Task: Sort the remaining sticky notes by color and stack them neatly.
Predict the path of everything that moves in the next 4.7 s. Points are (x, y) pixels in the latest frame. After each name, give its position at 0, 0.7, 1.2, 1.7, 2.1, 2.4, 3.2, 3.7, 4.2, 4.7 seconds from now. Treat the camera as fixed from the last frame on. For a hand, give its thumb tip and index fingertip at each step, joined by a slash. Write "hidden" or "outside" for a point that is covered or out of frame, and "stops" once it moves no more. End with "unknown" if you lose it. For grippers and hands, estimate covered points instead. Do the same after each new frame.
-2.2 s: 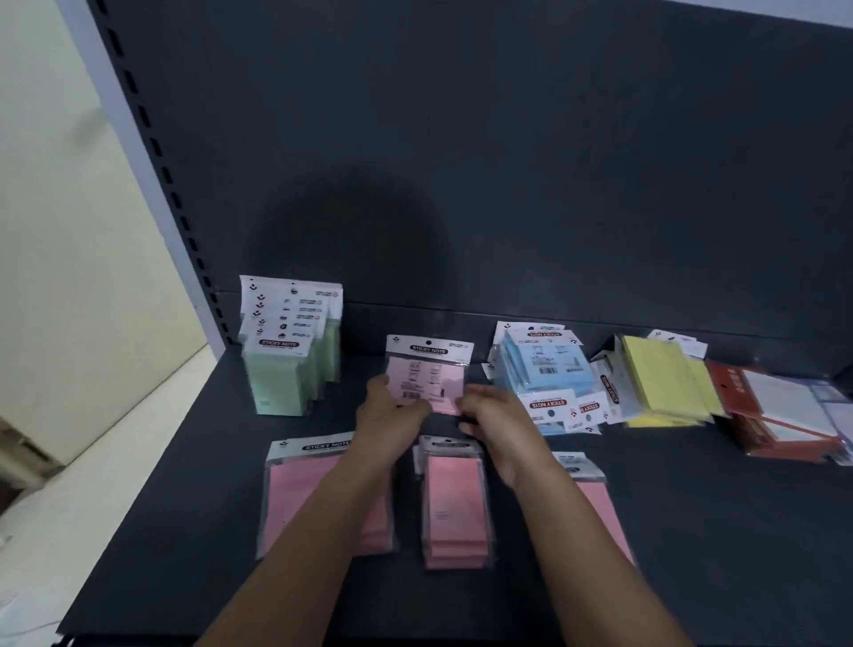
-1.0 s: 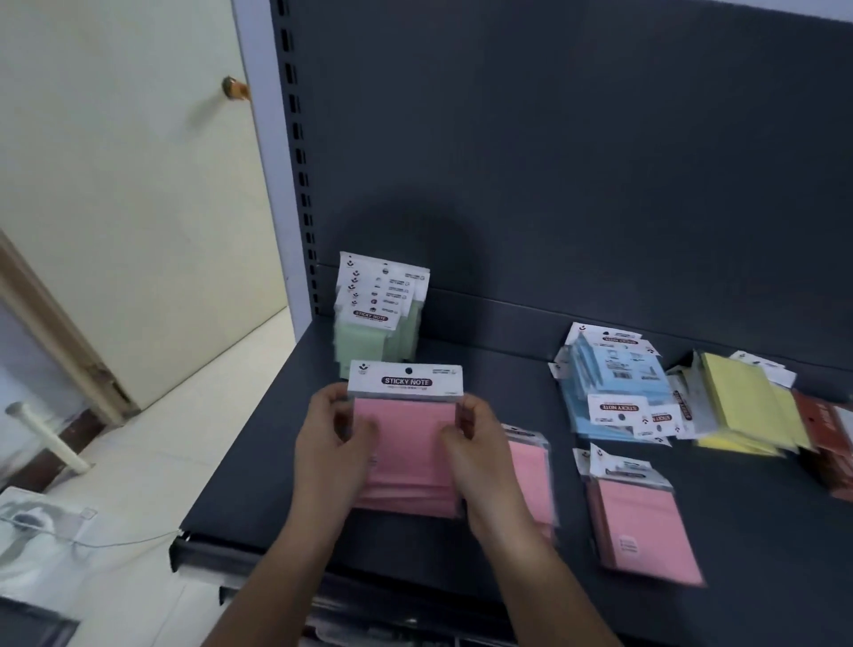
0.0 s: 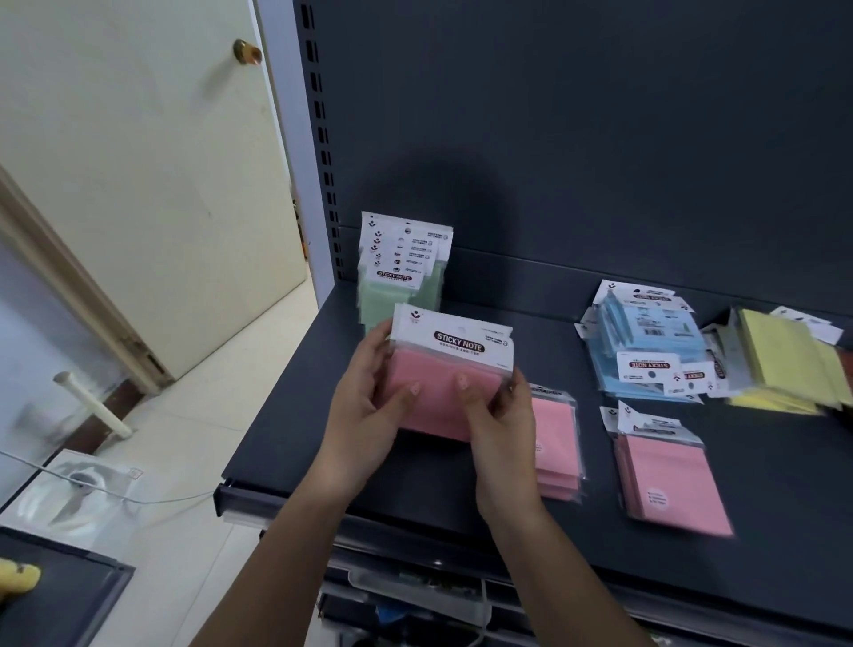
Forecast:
wide pink sticky note pack: (444, 375) (449, 351) (528, 288) (522, 288) (525, 287) (525, 287) (525, 287) (525, 287) hidden hidden
stack of wide pink sticky note packs: (444, 376) (459, 331) (542, 265) (541, 264) (556, 248) stops
stack of medium pink sticky note packs: (668, 474) (668, 474) (668, 474) (668, 474) (668, 474) (668, 474) (689, 473) (587, 350) (523, 306) (521, 305)
left hand: (414, 388)/(399, 319) (434, 372)/(404, 302) (507, 299)/(486, 242) (499, 317)/(469, 271) (501, 347)/(479, 309) (613, 419)/(615, 390) (670, 474)/(670, 431) (549, 357)/(571, 301) (496, 332)/(486, 293) (488, 327)/(481, 305)
right hand: (456, 379)/(483, 347) (465, 373)/(495, 323) (539, 302)/(573, 268) (538, 304)/(578, 270) (557, 314)/(599, 265) (641, 358)/(637, 330) (710, 447)/(688, 451) (604, 357)/(613, 326) (539, 326)/(549, 307) (535, 334)/(545, 318)

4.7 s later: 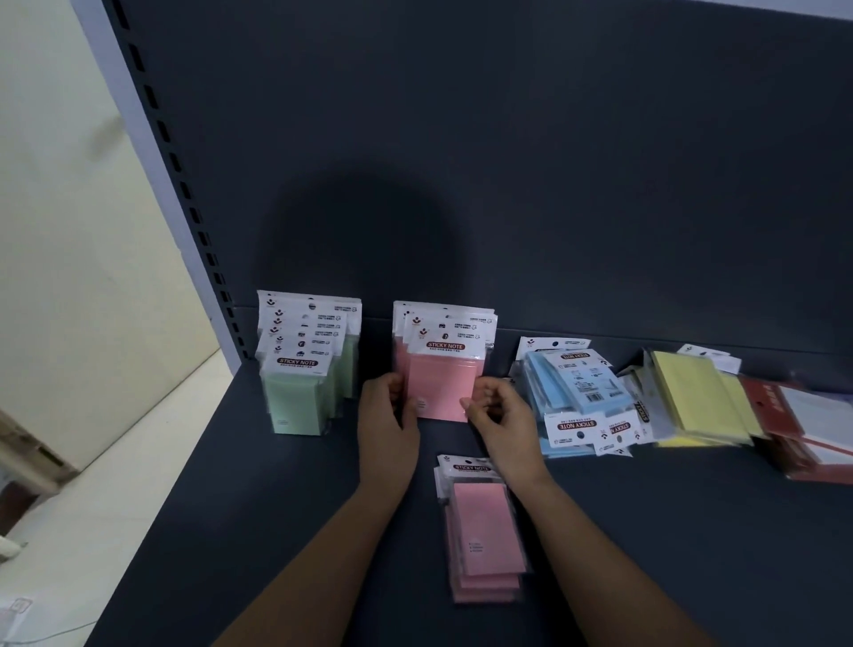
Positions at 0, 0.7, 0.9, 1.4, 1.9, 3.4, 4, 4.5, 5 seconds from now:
stack of medium pink sticky note packs: (441, 376) (445, 358) stops
stack of narrow pink sticky note packs: (482, 528) (482, 528) (487, 543) (468, 491) (436, 395) (443, 395) stops
left hand: (412, 399)/(402, 376) (447, 453)/(429, 452) (475, 498)/(435, 492) (460, 497)/(450, 453) (430, 417)/(401, 352) (426, 421)/(414, 378) (433, 433)/(430, 401) (570, 389)/(558, 350) (558, 376)/(547, 347)
right hand: (462, 401)/(469, 385) (508, 461)/(504, 446) (503, 485)/(528, 532) (478, 494)/(481, 468) (454, 416)/(467, 402) (451, 416)/(469, 386) (492, 436)/(490, 405) (616, 425)/(602, 390) (615, 443)/(602, 397)

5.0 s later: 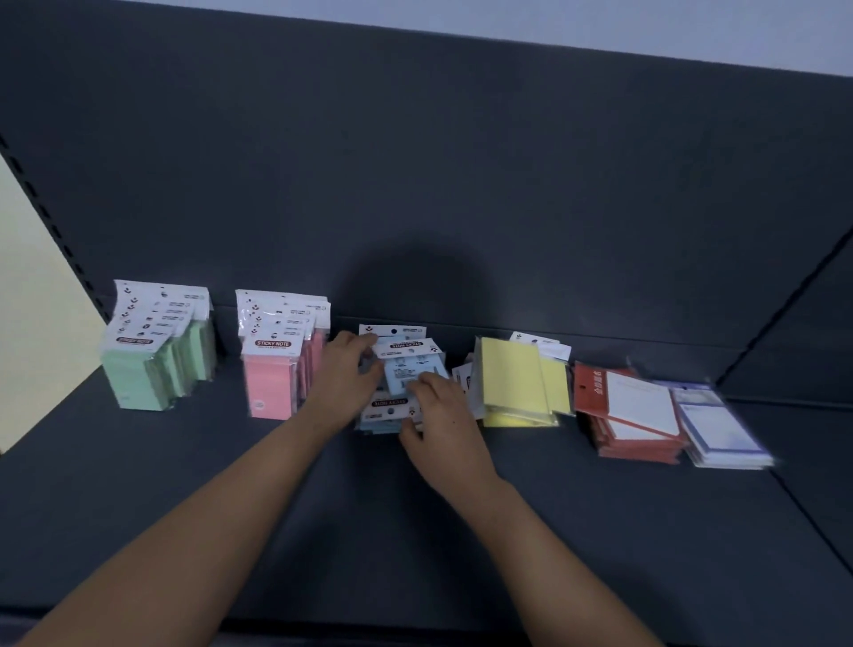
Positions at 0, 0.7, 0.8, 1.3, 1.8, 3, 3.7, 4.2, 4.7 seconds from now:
medium blue sticky note pack: (411, 365) (395, 352) (389, 366) (299, 459) (283, 475) (220, 474) stops
narrow blue sticky note pack: hidden hidden hidden (360, 380) (360, 380) (357, 460) (347, 493) stops
narrow blue sticky note pack: hidden hidden hidden (413, 380) (413, 380) (413, 380) (427, 379) (375, 417) (372, 473)
left hand: (378, 357)/(376, 332) (381, 348)/(391, 329) (398, 365)/(400, 331) (284, 438)/(281, 446) (287, 434)/(285, 404) (370, 427)/(350, 390) (380, 434)/(382, 395) (390, 394)/(400, 371) (363, 433)/(362, 417)
right hand: (405, 413)/(405, 373) (390, 399)/(405, 367) (397, 390)/(400, 366) (314, 443)/(318, 427) (323, 445)/(330, 434) (381, 419)/(375, 423) (433, 403)/(432, 414) (399, 397)/(411, 410) (389, 445)/(398, 432)

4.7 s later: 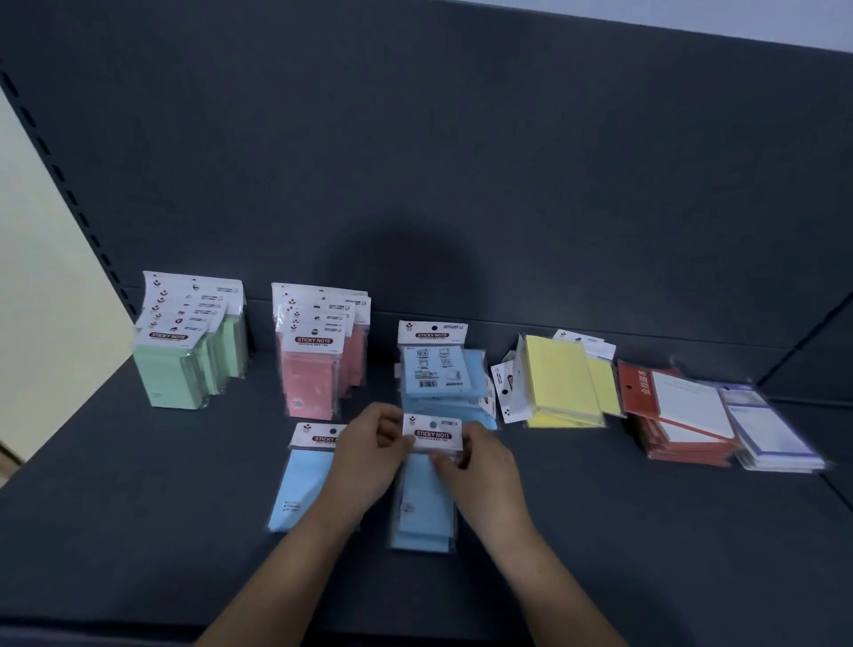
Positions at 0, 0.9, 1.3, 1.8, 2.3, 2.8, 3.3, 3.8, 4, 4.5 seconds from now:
narrow blue sticky note pack: (426, 478) (398, 511) stops
medium blue sticky note pack: (435, 360) (427, 371) (488, 434) (531, 508) (527, 518) stops
wide blue sticky note pack: (475, 374) (475, 374) (475, 374) (475, 374) (475, 374) (450, 386) (367, 429) (432, 445) (531, 455) (647, 528)
left hand: (410, 434)/(409, 418) (407, 374)/(409, 385) (488, 433)/(495, 435) (548, 552)/(534, 475) (414, 391)/(397, 363) (417, 383)/(414, 378) (344, 427)/(354, 383) (381, 422)/(391, 387) (451, 429)/(461, 402) (612, 545)/(612, 488)
right hand: (439, 448)/(446, 434) (445, 403)/(442, 384) (467, 379)/(468, 371) (542, 478)/(543, 455) (473, 411)/(478, 374) (479, 403)/(474, 389) (424, 405)/(430, 390) (472, 410)/(469, 393) (560, 421)/(556, 404) (656, 494)/(648, 474)

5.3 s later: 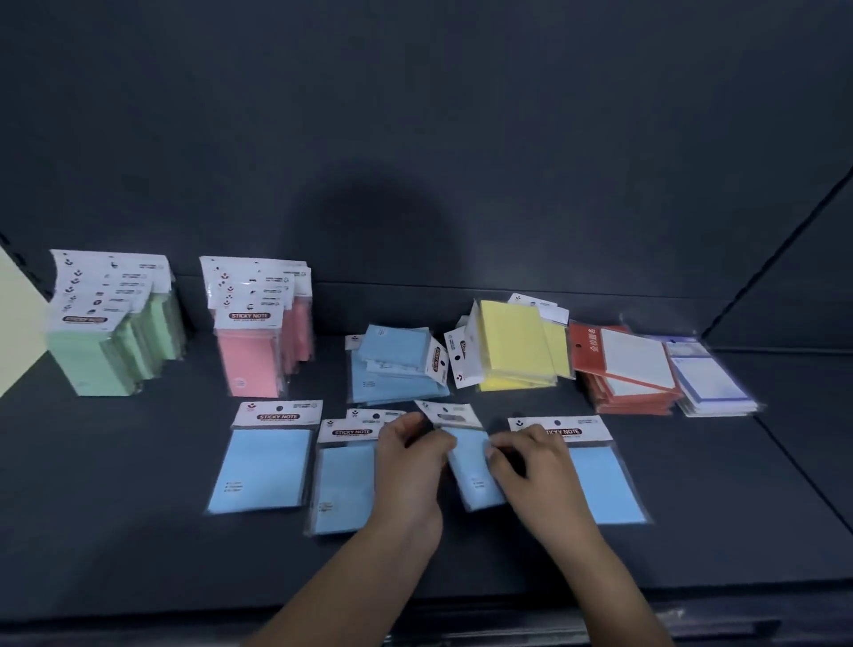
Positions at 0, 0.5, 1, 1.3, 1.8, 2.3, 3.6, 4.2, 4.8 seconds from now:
medium blue sticky note pack: (467, 456) (274, 435) (251, 457) stops
wide blue sticky note pack: (589, 471) (589, 471) (589, 471) (589, 471) (539, 467) (464, 459) stops
narrow blue sticky note pack: (404, 348) (404, 348) (404, 348) (404, 348) (404, 348) (404, 348) (406, 354) (357, 456) (378, 456)
left hand: (454, 442)/(439, 414) (293, 407)/(263, 378) (268, 428)/(230, 385) (450, 438)/(449, 411) (537, 478)/(528, 426) (453, 470)/(439, 429) (419, 381)/(394, 333) (342, 459)/(338, 427) (377, 454)/(372, 393)
right hand: (485, 444)/(484, 436) (325, 424)/(334, 395) (285, 426)/(285, 401) (530, 434)/(522, 420) (573, 475)/(571, 445) (470, 424)/(475, 397) (409, 372)/(402, 385) (356, 441)/(372, 418) (377, 417)/(396, 375)

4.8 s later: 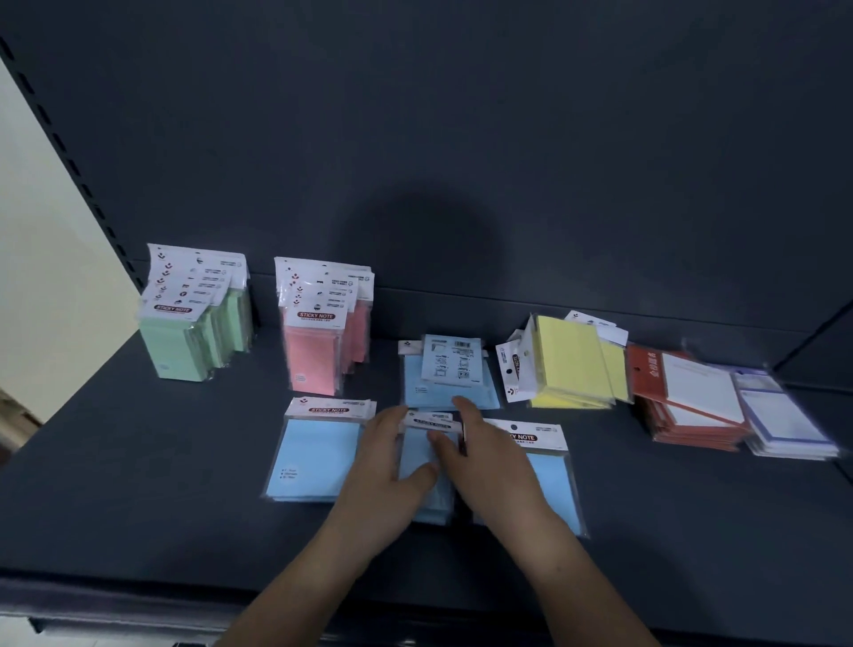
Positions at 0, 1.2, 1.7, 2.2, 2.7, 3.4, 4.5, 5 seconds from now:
medium blue sticky note pack: (452, 360) (327, 414) (309, 447) stops
wide blue sticky note pack: (449, 392) (449, 392) (449, 392) (450, 378) (491, 383) (525, 472) (517, 483) hidden
wide blue sticky note pack: hidden hidden hidden (444, 335) (444, 335) (471, 374) (484, 366) (545, 481)
left hand: (431, 461)/(431, 400) (330, 358)/(323, 362) (303, 388)/(283, 362) (432, 369)/(414, 348) (463, 385)/(485, 341) (460, 404)/(445, 371) (445, 388)/(464, 342) (522, 476)/(505, 413)
right hand: (431, 424)/(450, 384) (371, 377)/(371, 383) (372, 387)/(368, 350) (464, 402)/(470, 365) (528, 402)/(529, 386) (549, 436)/(533, 416) (509, 368)/(514, 337) (573, 465)/(574, 448)

